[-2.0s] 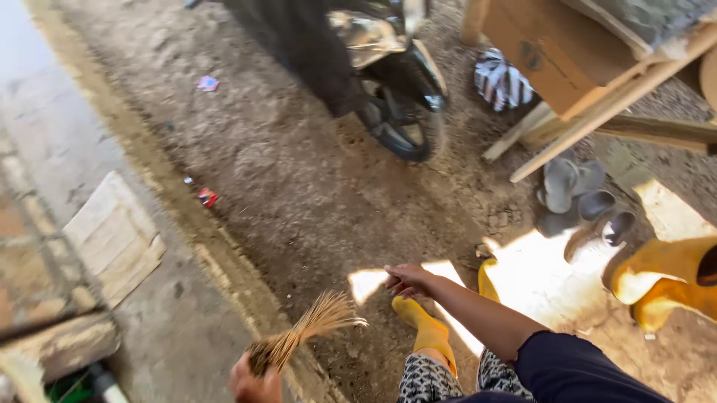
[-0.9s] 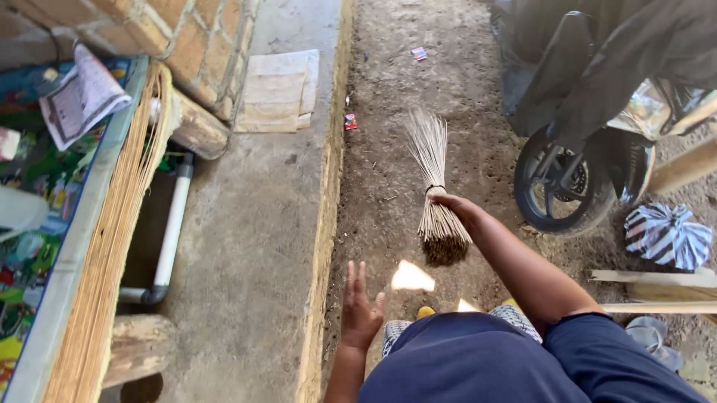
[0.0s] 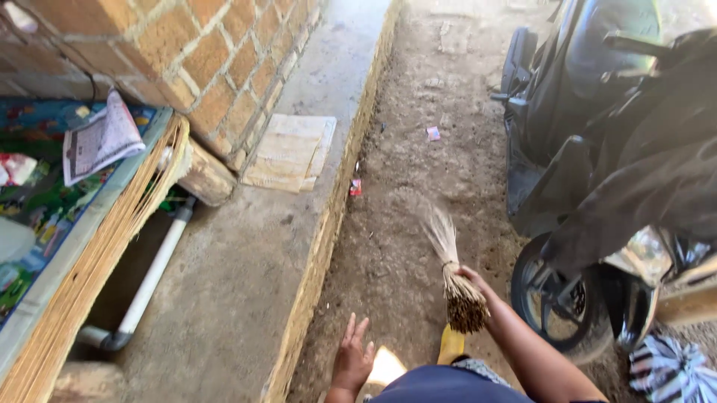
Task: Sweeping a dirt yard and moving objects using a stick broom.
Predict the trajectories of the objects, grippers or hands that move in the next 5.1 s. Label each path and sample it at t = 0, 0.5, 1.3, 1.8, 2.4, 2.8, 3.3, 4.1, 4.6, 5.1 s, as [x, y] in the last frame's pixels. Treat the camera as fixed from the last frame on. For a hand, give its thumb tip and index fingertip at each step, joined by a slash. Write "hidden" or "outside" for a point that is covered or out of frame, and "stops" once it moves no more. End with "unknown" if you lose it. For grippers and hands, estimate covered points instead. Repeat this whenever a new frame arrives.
stick broom: [451, 269] [479, 195] [448, 83] [474, 45] outside outside outside outside outside outside
left hand: [372, 344]/[367, 316] [397, 262]/[392, 245] [378, 100]/[379, 88] [435, 39]/[437, 29] outside outside outside outside outside outside
right hand: [452, 269]/[443, 278] [481, 203]/[472, 215] [450, 87]/[440, 96] [477, 47]/[465, 55] outside/[469, 6] outside outside outside outside outside

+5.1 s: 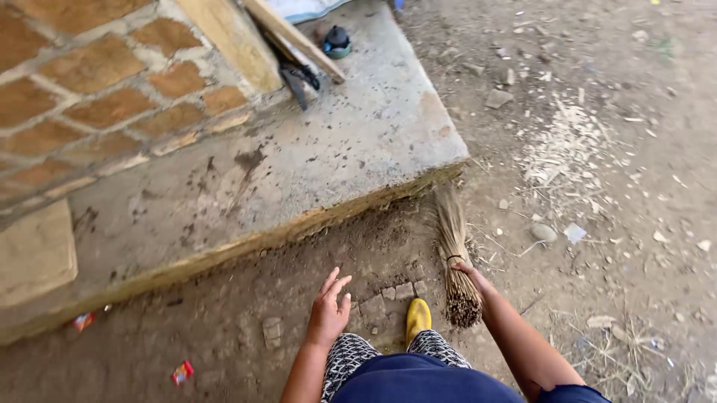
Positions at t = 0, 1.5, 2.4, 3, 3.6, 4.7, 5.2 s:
stick broom: [455, 259] [381, 324] [302, 364] [249, 369] [207, 331] [106, 356] [65, 375]
left hand: [347, 296]/[347, 278] outside outside outside outside outside outside
right hand: [452, 266]/[445, 279] [385, 338]/[387, 350] [296, 376]/[302, 379] [242, 377]/[249, 385] [205, 343]/[214, 338] [110, 365]/[119, 363] [67, 372]/[81, 365]

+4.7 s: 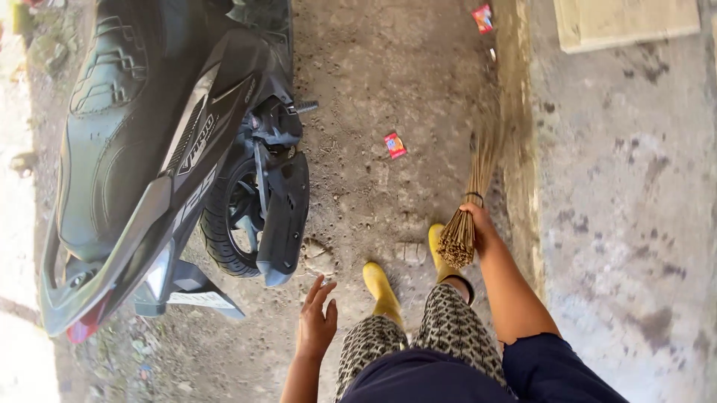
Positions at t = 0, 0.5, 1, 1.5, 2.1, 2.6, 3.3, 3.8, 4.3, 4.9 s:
stick broom: [474, 198] [472, 163] [440, 138] [390, 289] [359, 327] [353, 300] [348, 318] [366, 299] [390, 289] [386, 296]
red snack wrapper: [394, 144] [394, 144] [394, 113] [391, 91] stops
left hand: [332, 303]/[334, 285] [398, 280]/[395, 263] [389, 299]/[381, 283] [372, 358]/[361, 341] outside outside outside/[341, 372] [372, 290]/[384, 290] [389, 273]/[407, 270] [384, 281]/[404, 277]
right hand: [463, 204]/[460, 208] [479, 184]/[474, 173] [444, 164]/[448, 136] [403, 283]/[412, 293] [365, 343]/[367, 347] [353, 317]/[359, 318] [348, 324]/[347, 325] [399, 381]/[380, 330] outside [389, 309]/[379, 249]

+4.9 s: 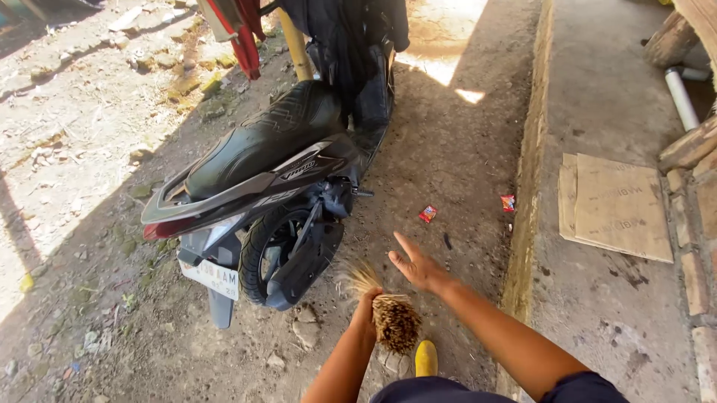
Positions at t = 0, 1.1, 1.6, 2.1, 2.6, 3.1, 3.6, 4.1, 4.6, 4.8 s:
stick broom: [379, 300] [408, 275] [419, 249] [402, 257] [388, 291] [381, 324] [362, 351] [425, 250] [409, 221] [428, 204]
left hand: [383, 286]/[398, 292] [449, 290]/[467, 267] [433, 313]/[442, 291] unknown
right hand: [393, 255]/[396, 238] [396, 278]/[391, 283] [413, 240]/[410, 245] [400, 266]/[399, 269] [380, 281]/[383, 286] [380, 323]/[379, 334] [366, 352]/[369, 367] [419, 262]/[425, 263] [407, 223]/[409, 233] [423, 214]/[431, 211]

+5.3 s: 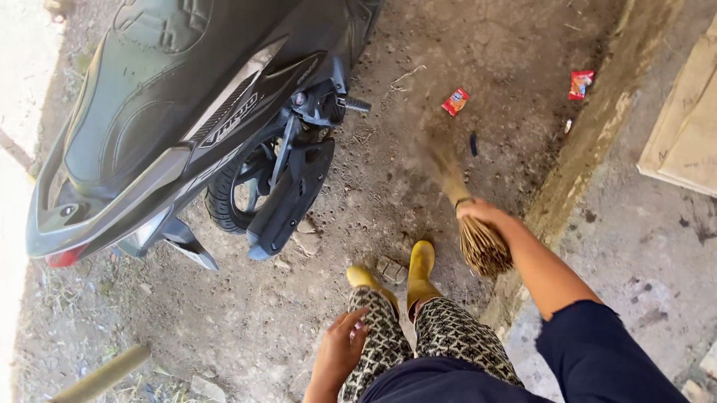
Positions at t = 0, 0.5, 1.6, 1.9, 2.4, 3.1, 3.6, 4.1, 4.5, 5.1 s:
stick broom: [463, 203] [449, 184] [450, 54] [494, 37] [518, 25] [506, 112] [509, 27] [547, 56] [553, 59] [548, 96]
red snack wrapper: [455, 102] [455, 102] [455, 102] [455, 102] outside outside stops
left hand: [366, 328]/[366, 309] [340, 260]/[345, 243] [347, 105]/[353, 93] [373, 110]/[380, 96] [394, 109]/[405, 97] outside outside [371, 17]/[385, 13] [360, 25]/[373, 21] [423, 11]/[436, 6]
right hand: [458, 222]/[461, 213] [446, 193]/[452, 179] [439, 64]/[448, 58] [489, 46]/[495, 38] [505, 44]/[528, 21] [493, 98]/[484, 108] [495, 26]/[497, 35] [526, 53]/[543, 64] [530, 57]/[563, 71] [522, 97]/[554, 110]

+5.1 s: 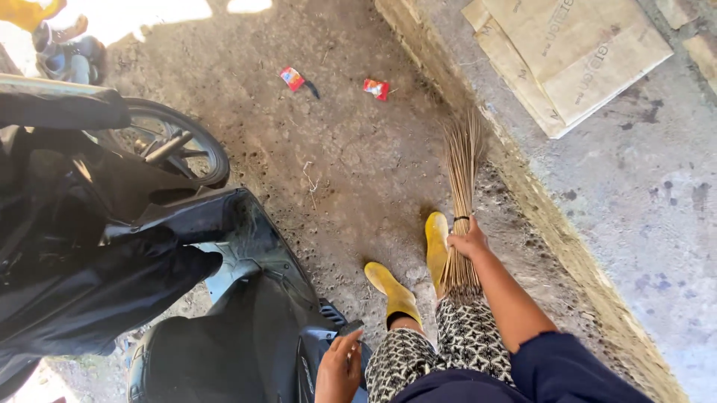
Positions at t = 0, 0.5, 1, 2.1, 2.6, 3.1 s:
stick broom: [462, 216] [470, 223] [439, 181] [382, 99] [332, 26] outside
red snack wrapper: [376, 88] [376, 88] [376, 88] [376, 88] outside outside
left hand: [360, 350]/[361, 332] [394, 326]/[396, 309] [383, 332]/[385, 313] [309, 201]/[306, 185] [271, 171]/[269, 158] [273, 139]/[265, 127]
right hand: [451, 242]/[475, 215] [460, 245]/[477, 219] [441, 207]/[448, 178] [372, 94]/[366, 106] [325, 37]/[326, 35] outside

